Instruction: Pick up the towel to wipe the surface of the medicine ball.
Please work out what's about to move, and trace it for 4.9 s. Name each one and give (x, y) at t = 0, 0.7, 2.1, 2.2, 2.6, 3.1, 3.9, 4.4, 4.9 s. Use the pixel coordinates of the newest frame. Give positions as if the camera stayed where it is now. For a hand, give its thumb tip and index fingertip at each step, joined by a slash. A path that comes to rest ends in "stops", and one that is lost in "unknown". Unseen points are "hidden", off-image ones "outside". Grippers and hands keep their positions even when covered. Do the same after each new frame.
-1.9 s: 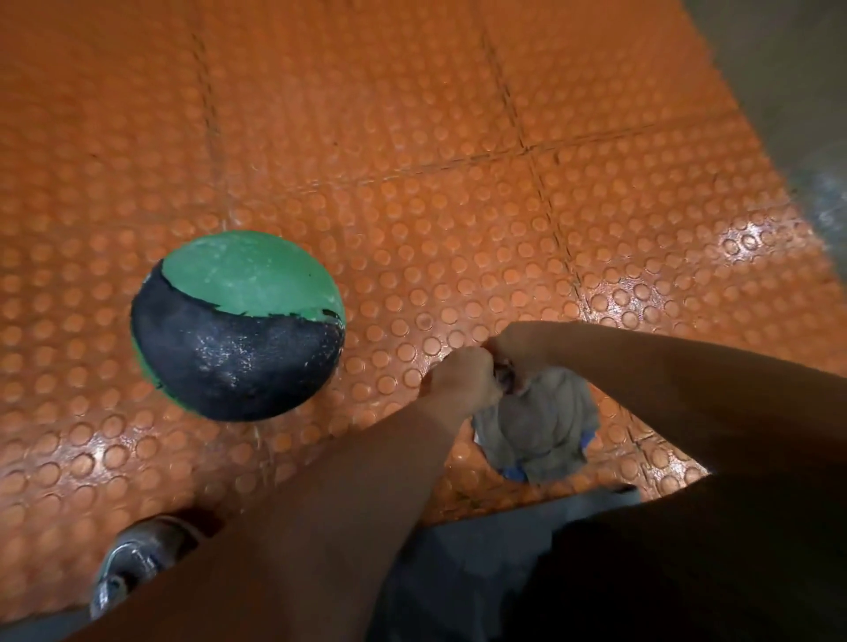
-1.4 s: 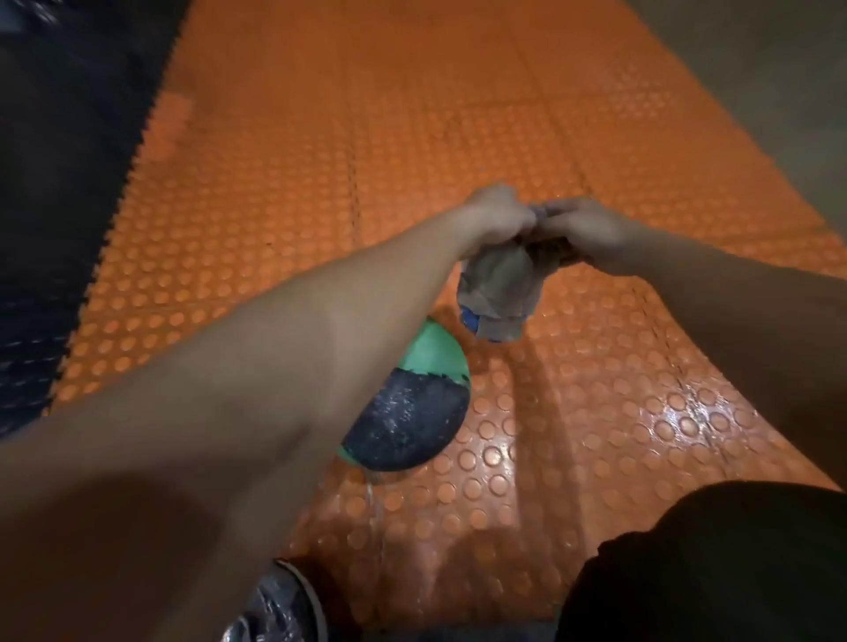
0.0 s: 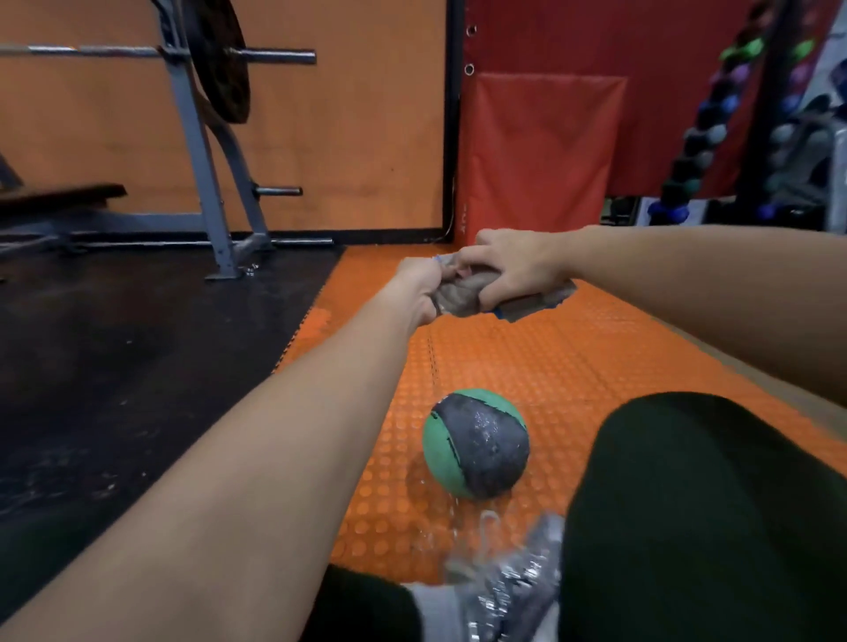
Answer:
gray and blue towel: (474, 293) (500, 376) (485, 374) (479, 371) (482, 377) (487, 378) (492, 381) (494, 386) (483, 384)
left hand: (455, 279)/(467, 271) (418, 339)/(420, 328) (488, 414)/(466, 379) (486, 416)/(463, 380) (490, 420)/(466, 384) (495, 419)/(472, 385) (486, 430)/(474, 388) (464, 393)/(453, 389) (462, 394)/(458, 387)
right hand: (477, 312)/(464, 281) (493, 359)/(502, 372) (489, 384)/(482, 380) (482, 386)/(474, 387) (485, 384)/(480, 385) (488, 381)/(483, 384) (491, 390)/(487, 396) (497, 395)/(495, 395) (480, 392)/(478, 392)

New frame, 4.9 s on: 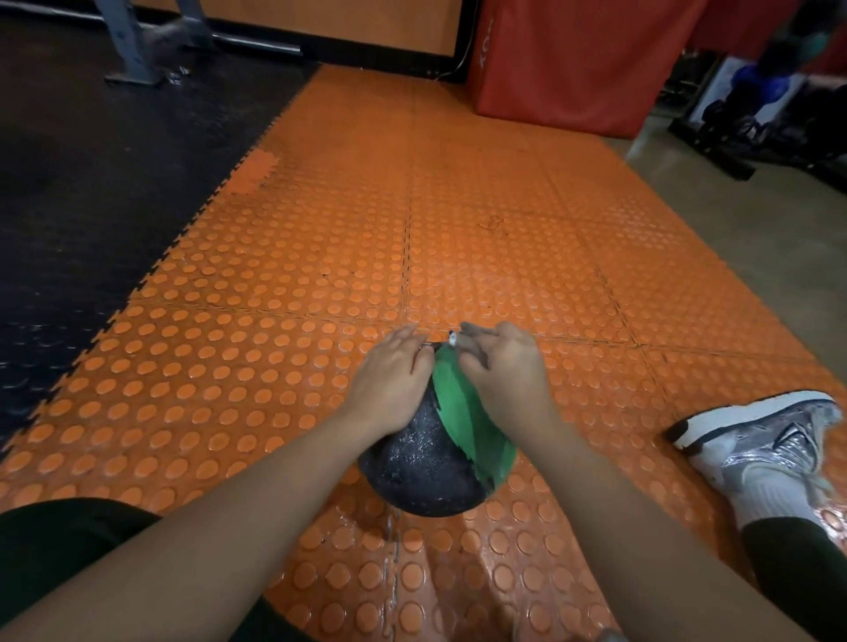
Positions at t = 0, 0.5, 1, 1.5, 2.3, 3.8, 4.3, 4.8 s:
gray and blue towel: (466, 343) (465, 355) (473, 361) (480, 359) (501, 356) (483, 354) stops
green and black medicine ball: (438, 434) (434, 439) (437, 438) (441, 437) (468, 436) stops
left hand: (429, 343)/(426, 324) (433, 346)/(435, 329) (439, 345)/(440, 330) (444, 345)/(442, 330) (454, 343)/(449, 348) (447, 338)/(454, 353) (437, 340)/(449, 337) (439, 343)/(449, 350)
right hand: (459, 344)/(457, 336) (460, 367)/(450, 358) (469, 368)/(459, 363) (476, 362)/(469, 367) (498, 361)/(490, 362) (481, 344)/(498, 371) (482, 334)/(487, 364) (484, 334)/(494, 371)

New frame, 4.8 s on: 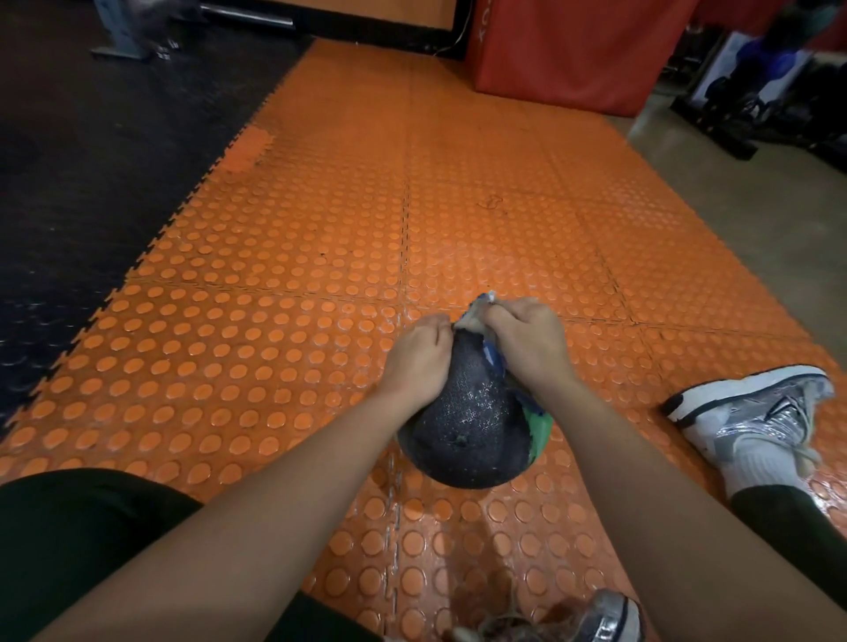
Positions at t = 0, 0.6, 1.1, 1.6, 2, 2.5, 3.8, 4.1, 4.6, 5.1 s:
gray and blue towel: (480, 324) (489, 322) (485, 332) (509, 340) (517, 340) (549, 363) (509, 422) (533, 377) (534, 423) (527, 401)
green and black medicine ball: (472, 409) (476, 414) (475, 414) (484, 415) (483, 414) (482, 399) (482, 404) (502, 413) (491, 407) (492, 409)
left hand: (440, 317)/(450, 325) (445, 322)/(454, 320) (438, 320)/(450, 341) (461, 316)/(471, 325) (457, 317)/(466, 327) (417, 332)/(429, 350) (472, 329)/(481, 350) (486, 315)/(491, 331) (479, 320)/(485, 346) (478, 313)/(482, 343)
right hand: (485, 307)/(494, 343) (488, 304)/(492, 336) (477, 316)/(479, 334) (508, 324)/(516, 352) (516, 322)/(516, 341) (509, 322)/(503, 333) (514, 336)/(515, 345) (516, 304)/(538, 329) (511, 355)/(546, 374) (522, 317)/(528, 337)

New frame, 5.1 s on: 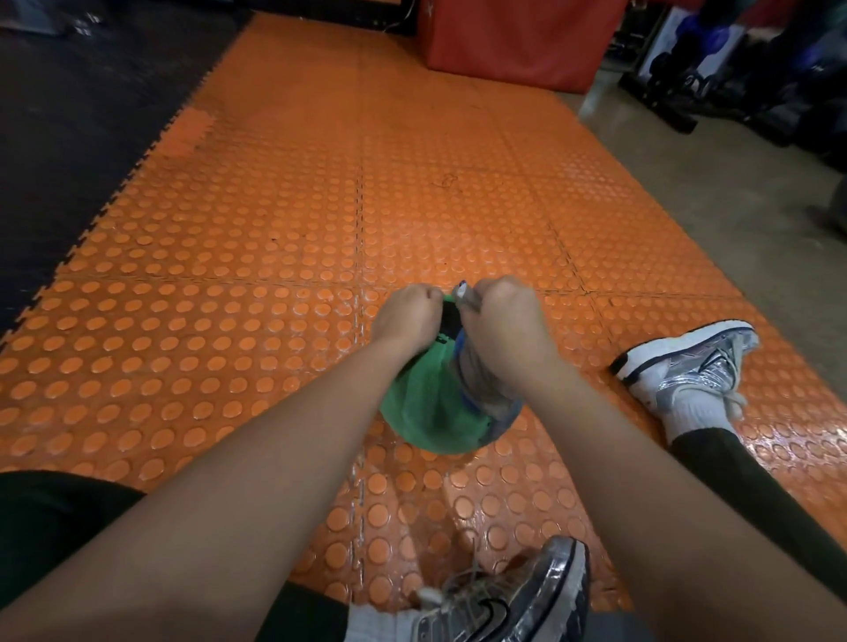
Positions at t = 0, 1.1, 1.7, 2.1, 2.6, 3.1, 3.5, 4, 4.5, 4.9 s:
gray and blue towel: (476, 368) (480, 356) (460, 378) (476, 357) (473, 358) (465, 396) (467, 362) (485, 346) (470, 352) (425, 416)
green and black medicine ball: (446, 380) (427, 376) (428, 373) (437, 374) (437, 379) (436, 373) (439, 377) (447, 372) (436, 376) (426, 361)
left hand: (428, 287)/(433, 317) (418, 279)/(429, 286) (415, 286)/(417, 312) (417, 284)/(423, 317) (419, 288)/(427, 318) (436, 284)/(442, 310) (439, 289)/(444, 313) (438, 283)/(438, 310) (427, 284)/(425, 314) (411, 280)/(413, 306)
right hand: (468, 288)/(475, 307) (446, 294)/(457, 299) (449, 317)/(454, 307) (466, 288)/(471, 284) (467, 279)/(473, 285) (467, 306)/(474, 315) (472, 277)/(480, 287) (480, 272)/(487, 289) (470, 274)/(477, 290) (424, 328)/(432, 334)

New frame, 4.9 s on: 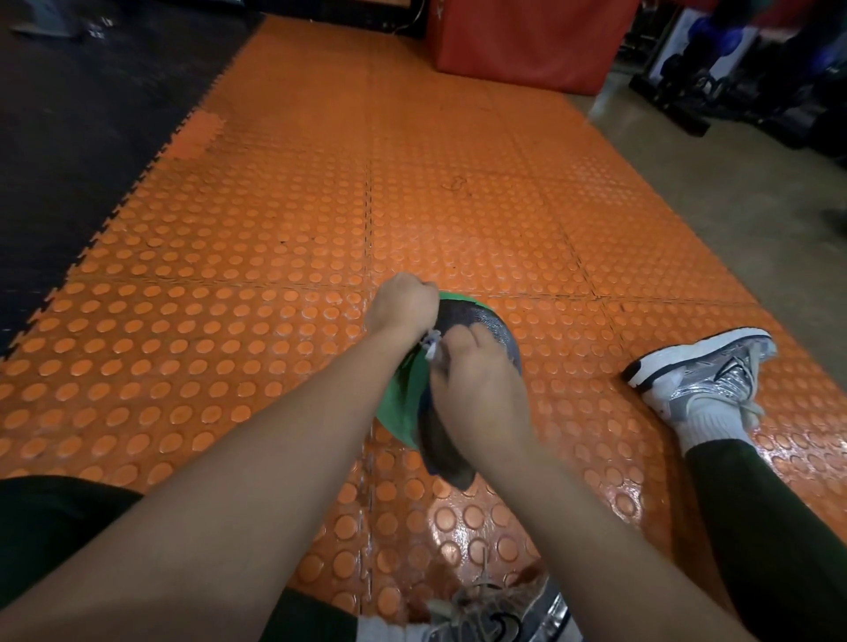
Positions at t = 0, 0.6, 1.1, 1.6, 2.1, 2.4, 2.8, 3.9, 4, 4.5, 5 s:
gray and blue towel: (437, 426) (465, 390) (487, 324) (443, 413) (465, 347) (435, 407) (468, 343) (473, 349) (488, 324) (469, 316) (460, 315)
green and black medicine ball: (437, 368) (444, 381) (456, 386) (444, 374) (447, 384) (439, 372) (446, 385) (433, 377) (436, 374) (436, 383) (426, 378)
left hand: (423, 285)/(424, 312) (444, 287)/(444, 313) (443, 298)/(448, 322) (438, 288)/(438, 311) (437, 289)/(433, 317) (436, 290)/(435, 317) (440, 294)/(437, 317) (420, 284)/(422, 299) (422, 281)/(422, 304) (438, 286)/(437, 315) (428, 285)/(428, 295)
right hand: (437, 335)/(445, 342) (472, 310)/(481, 320) (494, 261)/(501, 265) (460, 324)/(468, 330) (472, 266)/(479, 285) (448, 335)/(455, 349) (476, 268)/(481, 288) (455, 285)/(482, 299) (459, 268)/(473, 282) (473, 302)/(453, 295) (459, 312)/(446, 306)

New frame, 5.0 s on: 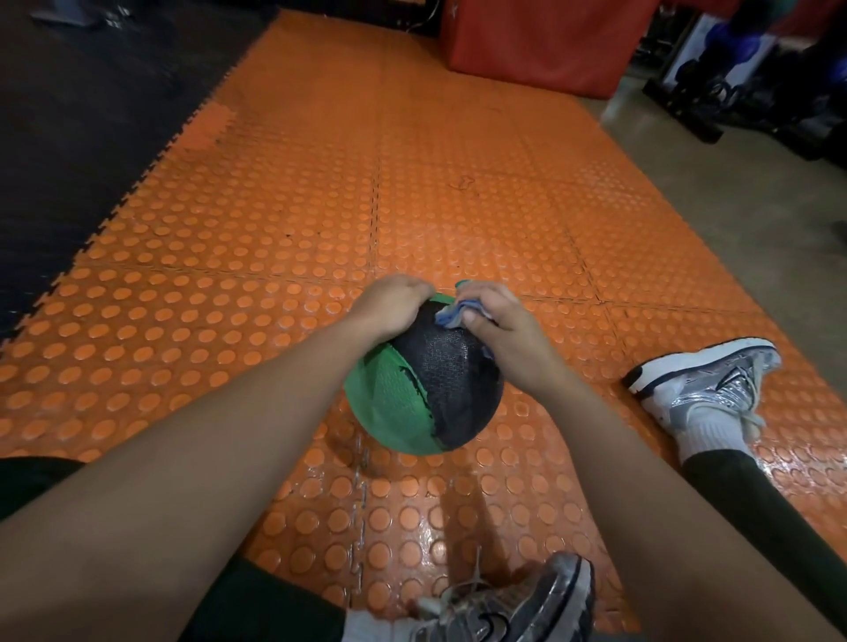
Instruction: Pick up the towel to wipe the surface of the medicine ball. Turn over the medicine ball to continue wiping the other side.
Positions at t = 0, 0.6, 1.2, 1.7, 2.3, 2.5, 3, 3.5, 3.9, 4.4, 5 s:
gray and blue towel: (461, 314) (482, 321) (443, 324) (438, 323) (463, 313) (453, 310) (452, 315) (537, 352) (498, 332) (437, 423) (435, 413)
left hand: (430, 282)/(429, 293) (440, 289)/(436, 311) (435, 292)/(432, 321) (432, 294)/(431, 321) (440, 286)/(448, 297) (439, 290)/(443, 310) (439, 291)/(446, 316) (446, 287)/(446, 303) (446, 274)/(429, 308) (433, 280)/(422, 306) (438, 275)/(424, 297)
right hand: (460, 311)/(447, 304) (477, 305)/(463, 299) (446, 319)/(432, 317) (440, 325)/(427, 323) (459, 302)/(449, 296) (452, 304)/(441, 298) (444, 312)/(434, 309) (506, 293)/(503, 303) (481, 275)/(483, 292) (447, 339)/(437, 343) (454, 360)/(452, 340)

